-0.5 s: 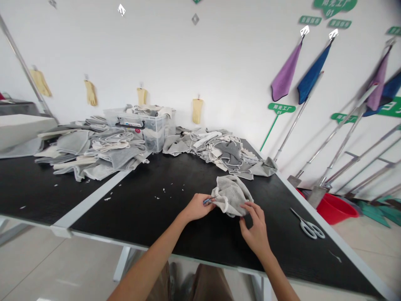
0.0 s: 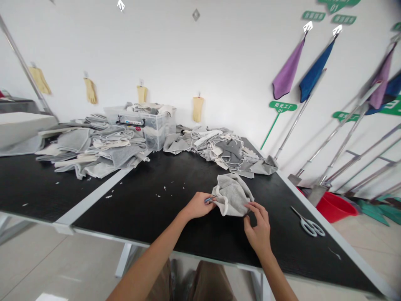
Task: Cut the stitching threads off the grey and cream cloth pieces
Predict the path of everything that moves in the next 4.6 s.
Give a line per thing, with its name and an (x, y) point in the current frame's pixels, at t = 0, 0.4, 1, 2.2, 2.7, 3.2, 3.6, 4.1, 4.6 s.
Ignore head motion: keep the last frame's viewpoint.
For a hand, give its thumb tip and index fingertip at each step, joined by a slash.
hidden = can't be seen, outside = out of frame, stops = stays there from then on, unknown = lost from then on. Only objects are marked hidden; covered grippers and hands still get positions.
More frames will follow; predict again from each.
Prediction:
blue thread snips: (210, 200) (209, 201) (209, 200) (208, 202) (209, 203) (178, 173) (139, 168) (207, 208) (201, 198)
long cream stitching thread: hidden hidden hidden hidden hidden (201, 197) (201, 197) (201, 197) (217, 200)
left hand: (215, 204)/(215, 207) (215, 204)/(215, 207) (214, 204)/(214, 208) (213, 205)/(214, 207) (209, 209)/(216, 209) (189, 178)/(196, 171) (146, 157)/(154, 153) (227, 223)/(219, 207) (210, 200)/(207, 208)
right hand: (248, 215)/(246, 207) (250, 215)/(247, 207) (240, 204)/(233, 195) (227, 194)/(219, 194) (226, 195)/(219, 195) (225, 196)/(219, 195) (225, 197)/(219, 197) (227, 190)/(222, 190) (235, 178)/(229, 176)

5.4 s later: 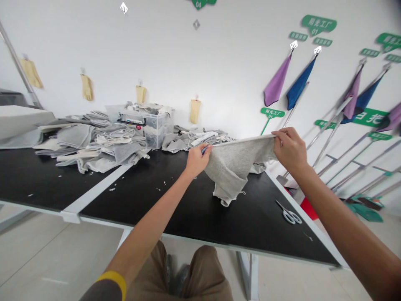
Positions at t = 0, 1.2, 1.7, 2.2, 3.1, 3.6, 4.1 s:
grey cloth piece with cream edging: (233, 165) (242, 179) (226, 185) (217, 202) (219, 197) (216, 198) (216, 199)
blue thread snips: (205, 149) (215, 69) (215, 113) (203, 132) (171, 182) (156, 222) (154, 236)
long cream stitching thread: (241, 193) outside (176, 251) (168, 257) (173, 250) (174, 246) (174, 258)
left hand: (211, 146)/(210, 153) (223, 68)/(218, 83) (218, 112)/(215, 114) (208, 153)/(205, 151) (180, 182)/(184, 181) (165, 218)/(171, 218) (163, 234)/(169, 234)
right hand: (277, 137)/(271, 133) (352, 45)/(342, 58) (267, 123)/(264, 123) (236, 167)/(232, 161) (175, 252)/(179, 244) (173, 245)/(175, 251) (172, 259)/(176, 259)

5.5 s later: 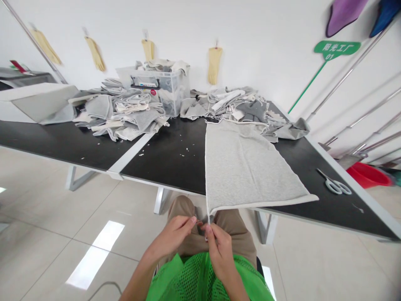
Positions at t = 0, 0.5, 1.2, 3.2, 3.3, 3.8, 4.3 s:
long cream stitching thread: (209, 222) (208, 223) (210, 224) (208, 240) stops
left hand: (197, 216)/(190, 235) (203, 217)/(200, 234) (204, 216)/(198, 233) unknown
right hand: (207, 229)/(203, 238) (207, 229)/(204, 241) (209, 229)/(204, 243) (208, 251)/(206, 267) stops

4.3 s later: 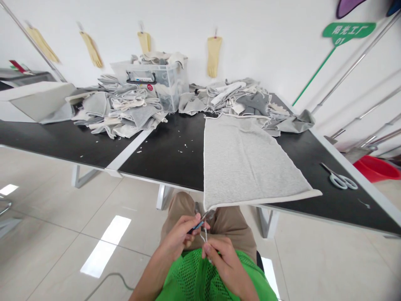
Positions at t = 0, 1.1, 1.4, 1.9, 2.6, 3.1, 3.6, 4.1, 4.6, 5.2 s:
grey cloth piece with cream edging: (247, 163) (244, 164) (244, 164) (244, 164) (237, 162) (239, 163) (237, 163) (238, 162) (235, 164) (240, 167)
blue thread snips: (199, 225) (180, 216) (172, 210) (179, 216) (238, 213) (237, 205) (235, 204) (247, 205) (319, 213) (345, 235)
long cream stitching thread: (205, 235) (220, 149) (186, 133) (184, 143) stops
left hand: (201, 214)/(208, 228) (175, 210)/(185, 222) (164, 206)/(176, 220) (171, 212)/(180, 225) (245, 217)/(244, 195) (238, 204)/(245, 196) (237, 205)/(242, 196) (251, 205)/(253, 200) (326, 215)/(330, 212) (354, 225)/(352, 242)
right hand: (204, 245)/(204, 262) (216, 148)/(216, 161) (184, 137)/(185, 138) (209, 119)/(203, 118) (322, 196)/(320, 189) (335, 220)/(334, 208) (349, 229)/(348, 225) (336, 208)/(328, 202) (352, 215)/(343, 215) (364, 230)/(353, 231)

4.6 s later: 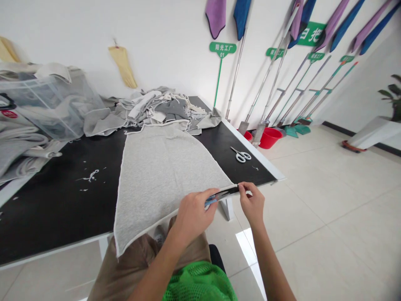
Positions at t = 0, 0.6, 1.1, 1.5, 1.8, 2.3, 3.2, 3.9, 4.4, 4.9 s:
blue thread snips: (213, 199) (237, 205) (239, 201) stops
left hand: (216, 199)/(221, 193) (236, 195)/(244, 206) (240, 196)/(243, 206) (240, 196)/(242, 207) (240, 195)/(242, 207) (240, 195)/(244, 204) (241, 195)/(236, 210) (240, 195)/(239, 209) (241, 196)/(242, 207) (239, 196)/(242, 204)
right hand: (240, 185)/(238, 186) (246, 194)/(244, 196) (247, 197)/(244, 197) (246, 198)/(243, 198) (245, 198)/(242, 199) (245, 199)/(243, 199) (246, 200)/(244, 200) stops

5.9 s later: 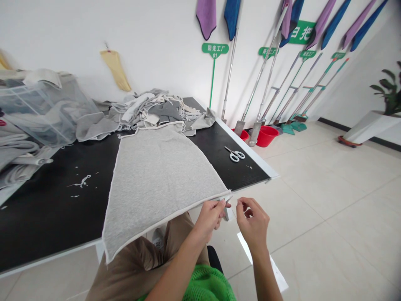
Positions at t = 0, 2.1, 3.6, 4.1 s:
grey cloth piece with cream edging: (159, 179) (159, 179) (165, 161) (160, 165)
blue thread snips: (227, 201) outside (76, 206) (77, 141)
left hand: (227, 198)/(231, 207) (46, 284)/(80, 271) (81, 195)/(97, 192) (76, 138)/(87, 140)
right hand: (240, 203)/(238, 204) (140, 155)/(133, 155) (117, 125)/(118, 128) (119, 124)/(122, 126)

